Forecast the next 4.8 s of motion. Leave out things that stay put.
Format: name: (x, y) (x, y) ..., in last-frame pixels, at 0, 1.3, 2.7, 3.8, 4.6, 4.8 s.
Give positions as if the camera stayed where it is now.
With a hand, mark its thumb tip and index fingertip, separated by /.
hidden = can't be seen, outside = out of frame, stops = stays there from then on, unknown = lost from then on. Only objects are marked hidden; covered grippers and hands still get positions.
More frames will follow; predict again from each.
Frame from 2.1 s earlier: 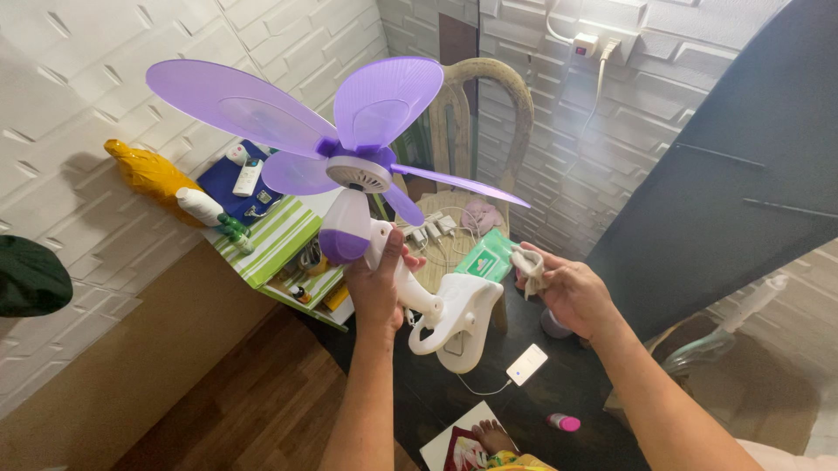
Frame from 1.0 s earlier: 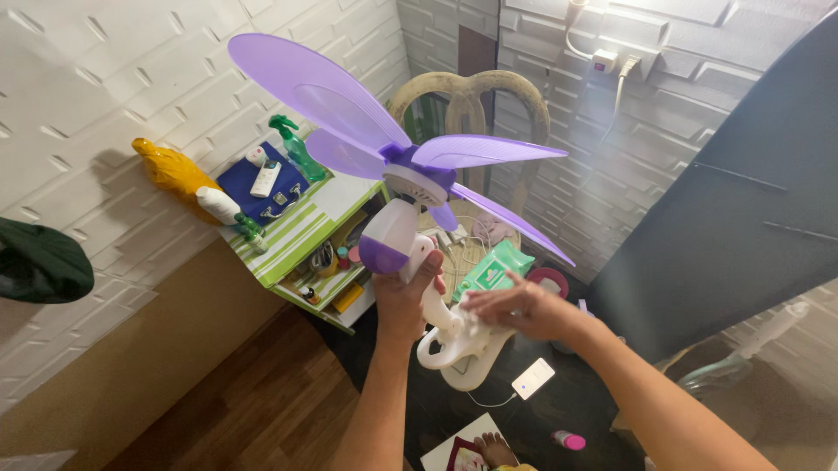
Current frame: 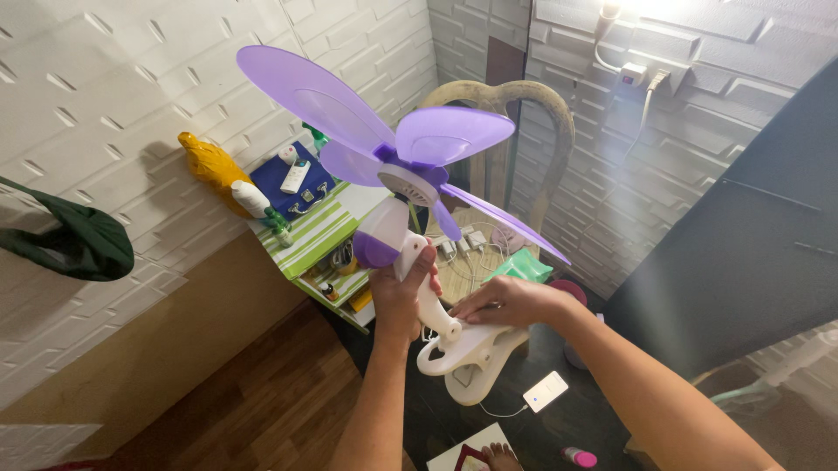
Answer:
purple and white clip fan: (386, 222) (334, 234) (346, 236) (344, 240) (348, 239) (340, 257)
crumpled white wet wipe: (469, 315) (479, 281) (487, 285) (465, 277) (469, 275) (473, 270)
left hand: (431, 250)/(430, 246) (396, 242)/(378, 242) (403, 247)/(389, 247) (399, 249)/(383, 250) (400, 250)/(380, 251) (399, 256)/(385, 254)
right hand: (472, 319)/(456, 314) (489, 298)/(487, 280) (477, 286)/(481, 277) (468, 293)/(465, 286) (469, 292)/(469, 284) (472, 284)/(472, 278)

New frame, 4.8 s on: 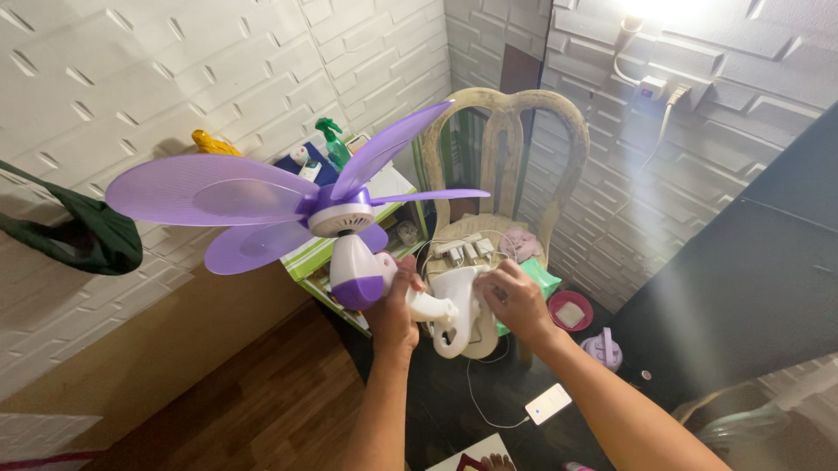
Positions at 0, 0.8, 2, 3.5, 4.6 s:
purple and white clip fan: (352, 259) (337, 276) (318, 294) (275, 295) (293, 227)
crumpled white wet wipe: (483, 277) (475, 273) (456, 290) (465, 290) (473, 279)
left hand: (412, 260)/(397, 258) (390, 271)/(383, 276) (376, 278)/(371, 285) (336, 269)/(334, 280) (375, 240)/(355, 235)
right hand: (482, 291)/(482, 285) (479, 281)/(476, 273) (467, 302)/(455, 292) (473, 307)/(469, 289) (486, 278)/(476, 275)

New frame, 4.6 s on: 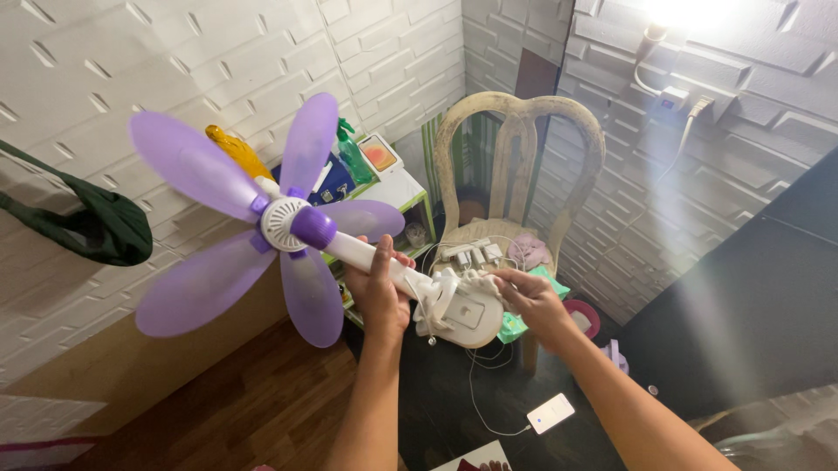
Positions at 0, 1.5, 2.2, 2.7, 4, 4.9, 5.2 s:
purple and white clip fan: (305, 225) (318, 203) (341, 197) (342, 194) (282, 215) (293, 228) (293, 227)
crumpled white wet wipe: (482, 283) (456, 314) (453, 324) (454, 318) (511, 295) (495, 273) (472, 283)
left hand: (387, 240)/(366, 235) (395, 229)/(375, 225) (411, 230)/(390, 224) (414, 229)/(390, 221) (375, 249)/(350, 235) (393, 281)/(370, 255) (394, 284)/(369, 256)
right hand: (495, 283)/(485, 279) (466, 340)/(450, 316) (440, 369)/(433, 304) (456, 328)/(456, 320) (531, 280)/(524, 264) (491, 273)/(487, 261) (472, 314)/(460, 297)

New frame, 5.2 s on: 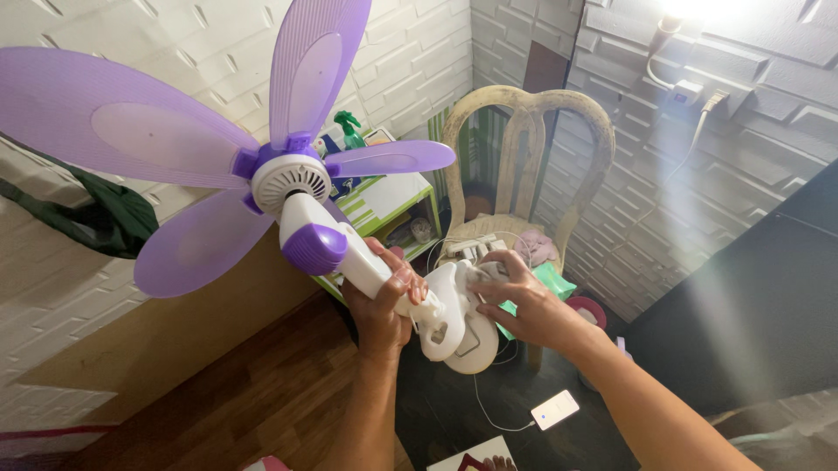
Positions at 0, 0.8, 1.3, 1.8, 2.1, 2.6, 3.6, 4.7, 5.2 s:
purple and white clip fan: (305, 217) (307, 221) (348, 215) (357, 216) (334, 218) (300, 214) (278, 223) (235, 225) (213, 246)
crumpled white wet wipe: (482, 276) (494, 269) (477, 286) (475, 277) (478, 271) (472, 284) (453, 280) (428, 257) (419, 260)
left hand: (405, 274)/(380, 247) (408, 279)/(384, 252) (437, 276)/(417, 250) (440, 275)/(419, 251) (426, 271)/(404, 246) (398, 257)/(375, 238) (380, 258)/(353, 242) (347, 248)/(316, 235) (329, 249)/(296, 241)
right hand: (481, 307)/(469, 290) (491, 273)/(488, 255) (470, 279)/(479, 274) (473, 270)/(477, 266) (478, 262)/(479, 254) (474, 295)/(468, 279) (459, 291)/(448, 279) (440, 262)/(436, 254) (421, 277)/(417, 269)

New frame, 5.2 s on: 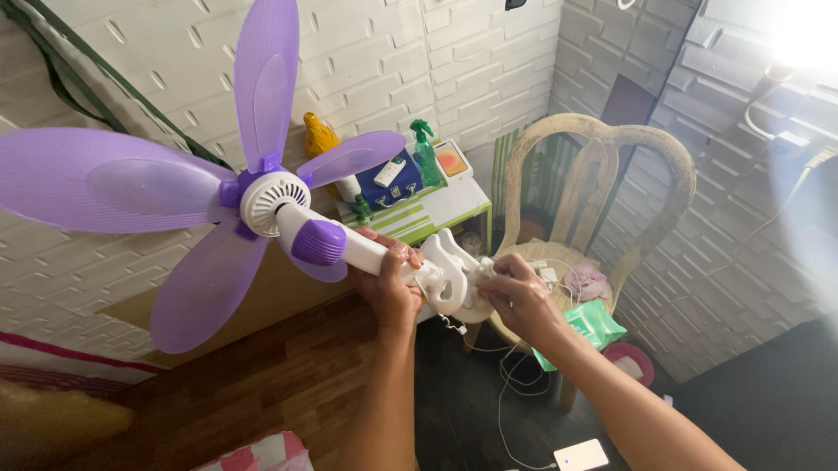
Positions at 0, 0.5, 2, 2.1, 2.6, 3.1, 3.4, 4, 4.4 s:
purple and white clip fan: (301, 225) (321, 230) (460, 215) (466, 213) (497, 210) (480, 210) (444, 213) (417, 225) (389, 222)
crumpled white wet wipe: (483, 275) (494, 273) hidden hidden hidden hidden (594, 322) (572, 309) (616, 308)
left hand: (403, 248)/(373, 234) (419, 257)/(390, 241) (556, 267)/(530, 248) (561, 266)/(537, 247) (588, 272)/(564, 248) (572, 271)/(548, 248) (534, 263)/(512, 245) (508, 276)/(488, 258) (478, 276)/(458, 254)
right hand: (482, 292)/(480, 283) (495, 294)/(491, 276) (561, 353)/(558, 304) (561, 372)/(569, 311) (579, 377)/(598, 315) (583, 342)/(586, 300) (575, 352)/(574, 323) (561, 348)/(553, 326) (640, 313)/(625, 301)

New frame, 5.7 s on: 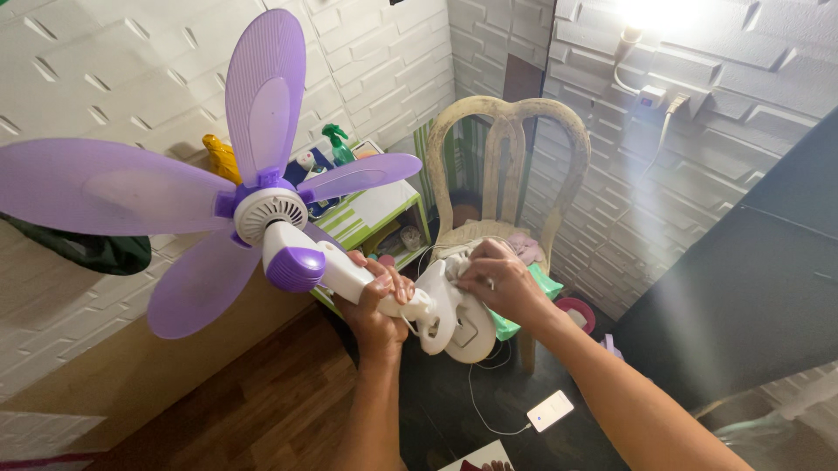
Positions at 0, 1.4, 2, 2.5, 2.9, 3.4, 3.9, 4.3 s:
purple and white clip fan: (285, 243) (249, 253) (275, 255) (291, 258) (318, 242) (315, 241) (264, 253) (268, 249)
crumpled white wet wipe: (458, 267) (495, 269) (488, 252) (422, 301) (440, 285) (461, 267) (480, 251) (448, 288)
left hand: (386, 281)/(362, 261) (353, 294)/(335, 267) (373, 307)/(354, 277) (387, 314)/(368, 285) (401, 308)/(388, 282) (397, 313)/(386, 279) (354, 308)/(342, 277) (353, 300)/(340, 276)
right hand: (462, 285)/(468, 279) (503, 271)/(486, 247) (497, 262)/(489, 254) (452, 320)/(418, 310) (451, 317)/(425, 316) (446, 311)/(428, 308) (492, 250)/(481, 241) (470, 315)/(441, 302)

